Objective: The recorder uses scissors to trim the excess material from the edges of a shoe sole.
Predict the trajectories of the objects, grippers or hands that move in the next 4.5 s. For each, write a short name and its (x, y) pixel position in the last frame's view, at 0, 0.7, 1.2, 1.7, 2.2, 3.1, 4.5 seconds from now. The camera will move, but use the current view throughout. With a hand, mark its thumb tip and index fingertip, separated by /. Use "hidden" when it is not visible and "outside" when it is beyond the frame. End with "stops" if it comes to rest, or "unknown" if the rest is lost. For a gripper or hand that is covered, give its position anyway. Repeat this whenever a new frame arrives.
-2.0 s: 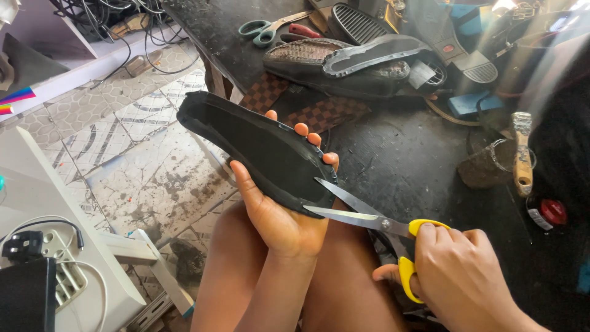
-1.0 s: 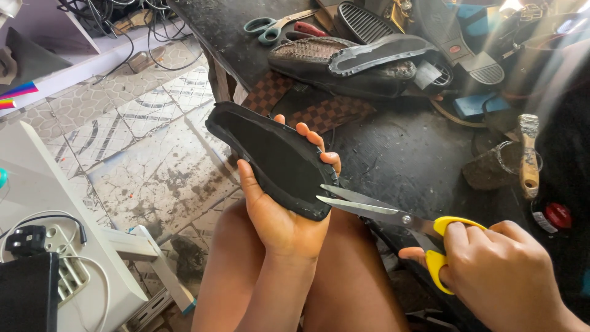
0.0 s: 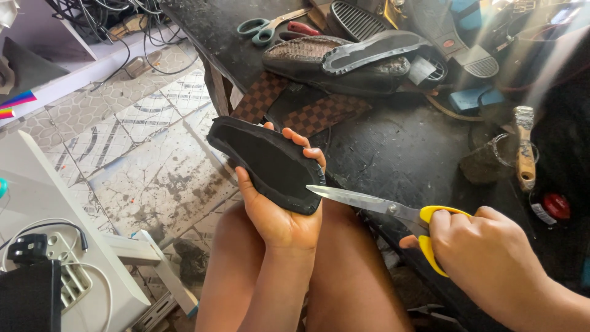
black shoe insole: (267, 162) (256, 156) (251, 159) (257, 161) (263, 166) (262, 161) (277, 157)
yellow-handled scissors: (393, 208) (408, 224) (404, 229) (403, 227) (400, 223) (400, 227) (417, 208)
left hand: (236, 160)/(264, 126) (226, 165)/(259, 121) (221, 170)/(253, 122) (226, 171)/(257, 125) (230, 170)/(257, 128) (228, 167)/(258, 126) (246, 158)/(279, 121)
right hand: (409, 246)/(449, 237) (410, 271)/(448, 234) (413, 271)/(448, 251) (411, 266)/(458, 254) (413, 256)/(453, 249) (404, 288)/(434, 261) (425, 238)/(474, 238)

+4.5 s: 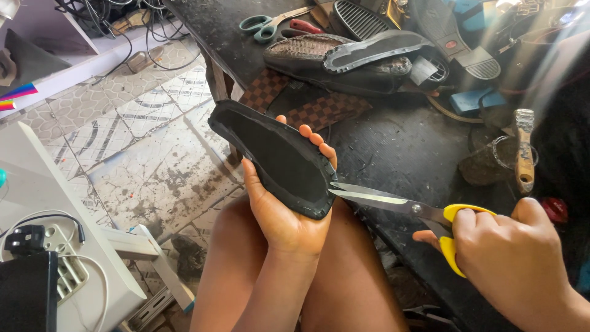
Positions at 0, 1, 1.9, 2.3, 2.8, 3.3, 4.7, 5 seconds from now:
black shoe insole: (276, 155) (268, 167) (282, 151) (283, 153) (279, 162) (278, 165) (275, 153) (278, 152)
yellow-handled scissors: (416, 208) (395, 205) (423, 211) (427, 207) (419, 202) (408, 198) (420, 211) (427, 204)
left hand: (244, 154)/(278, 118) (244, 163)/(260, 134) (248, 148)/(287, 112) (250, 147)/(287, 114) (249, 155)/(279, 126) (252, 158)/(271, 131) (241, 149)/(277, 113) (244, 149)/(282, 113)
right hand: (423, 238)/(472, 239) (413, 238)/(457, 240) (431, 248)/(474, 235) (434, 235)/(481, 232) (433, 233)/(481, 227) (438, 228)/(474, 228) (423, 240)/(471, 232) (424, 236)/(473, 228)

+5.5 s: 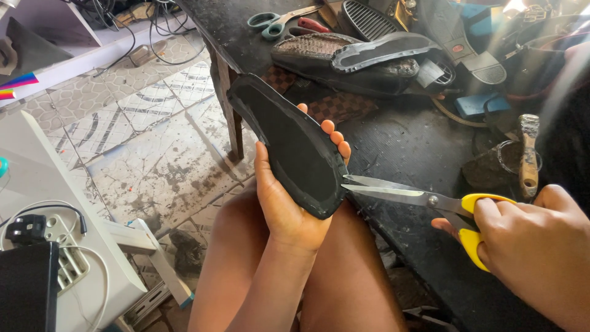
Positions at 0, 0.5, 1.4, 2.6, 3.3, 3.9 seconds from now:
black shoe insole: (289, 144) (293, 155) (301, 160) (298, 144) (306, 142) (308, 140)
left hand: (258, 140)/(299, 107) (264, 148)/(297, 121) (274, 149)/(304, 124) (266, 135)/(309, 112) (276, 130)/(326, 112) (275, 129)/(327, 109)
right hand: (447, 229)/(491, 230) (447, 220)/(497, 223) (483, 201)/(503, 210) (435, 252)/(472, 227) (479, 218)/(490, 209) (455, 234)/(485, 218)

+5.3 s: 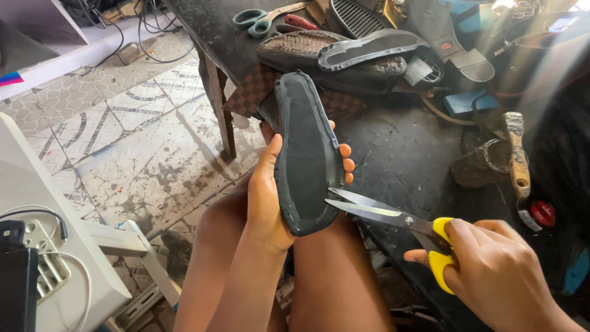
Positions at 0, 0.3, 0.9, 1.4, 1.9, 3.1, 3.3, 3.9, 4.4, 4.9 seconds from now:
black shoe insole: (306, 153) (306, 154) (305, 154) (302, 163) (294, 161) (302, 160) (300, 166) (290, 159) (293, 157) (289, 164)
yellow-handled scissors: (409, 221) (411, 224) (411, 224) (407, 217) (403, 205) (425, 221) (419, 216) (416, 209) (422, 211) (411, 203)
left hand: (278, 135)/(330, 124) (277, 135)/(331, 124) (276, 135)/(328, 124) (275, 145)/(320, 131) (268, 143)/(310, 129) (274, 141)/(324, 130) (273, 147)/(319, 133) (261, 140)/(307, 127) (259, 138)/(310, 126) (262, 146)/(301, 130)
right hand: (423, 256)/(447, 234) (442, 257)/(450, 233) (420, 265)/(453, 234) (420, 256)/(466, 237) (419, 249)/(461, 222) (440, 257)/(484, 240) (439, 251)/(475, 239) (429, 253)/(471, 227) (438, 247)/(482, 230) (443, 233)/(474, 221)

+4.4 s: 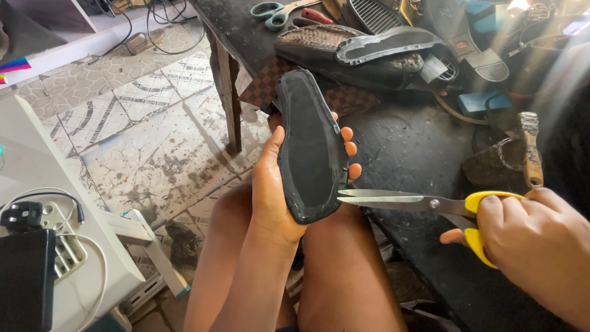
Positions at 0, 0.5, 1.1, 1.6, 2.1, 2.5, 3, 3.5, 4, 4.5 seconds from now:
black shoe insole: (311, 146) (305, 154) (302, 151) (302, 144) (302, 135) (320, 132) (320, 135) (320, 152) (318, 149) (310, 147)
yellow-handled scissors: (434, 204) (422, 196) (417, 193) (423, 207) (428, 204) (444, 135) (401, 137) (422, 149) (411, 148) (397, 157)
left hand: (278, 127)/(329, 115) (279, 135)/(319, 120) (275, 134)/(313, 119) (271, 125)/(320, 111) (269, 119)/(323, 104) (291, 119)/(339, 118) (296, 129)/(315, 122) (296, 153)/(304, 144) (298, 152)/(318, 159) (293, 155)/(316, 154)
right hand: (449, 240)/(494, 223) (454, 226)/(485, 215) (478, 217)/(487, 215) (431, 257)/(472, 221) (434, 245)/(474, 223) (405, 181)/(404, 193) (369, 177)/(363, 179) (375, 176)/(373, 184) (368, 184)/(369, 189) (355, 190)/(365, 197)

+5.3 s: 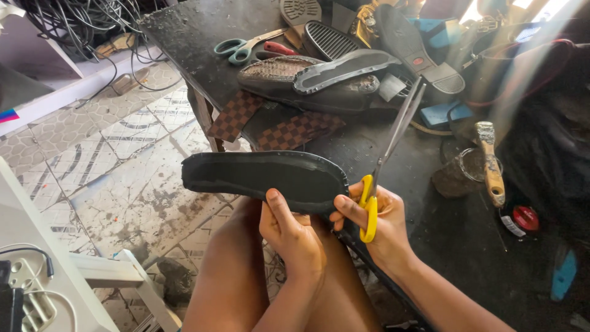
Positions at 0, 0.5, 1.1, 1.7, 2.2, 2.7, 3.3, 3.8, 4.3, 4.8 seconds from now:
black shoe insole: (267, 178) (294, 169) (321, 168) (358, 140) (356, 148) (318, 134) (270, 121) (284, 128) stops
yellow-handled scissors: (381, 161) (389, 145) (386, 155) (423, 153) (415, 154) (367, 131) (359, 198) (369, 212) (370, 219) (371, 219)
left hand: (270, 195)/(293, 201) (279, 168)/(283, 195) (277, 166)/(320, 170) (350, 195)/(339, 175) (324, 181)/(331, 191) (294, 166)/(298, 155) (262, 160)/(273, 150) (277, 171)/(285, 164) (277, 178)/(287, 165) (271, 176)/(283, 160)
right hand: (340, 201)/(342, 197) (360, 181)/(350, 180) (350, 198)/(347, 192) (370, 182)/(372, 177) (360, 189)/(365, 184) (344, 188)/(353, 187) (372, 249)/(383, 225) (371, 257)/(407, 243) (394, 271)/(411, 259) (394, 266)/(411, 261)

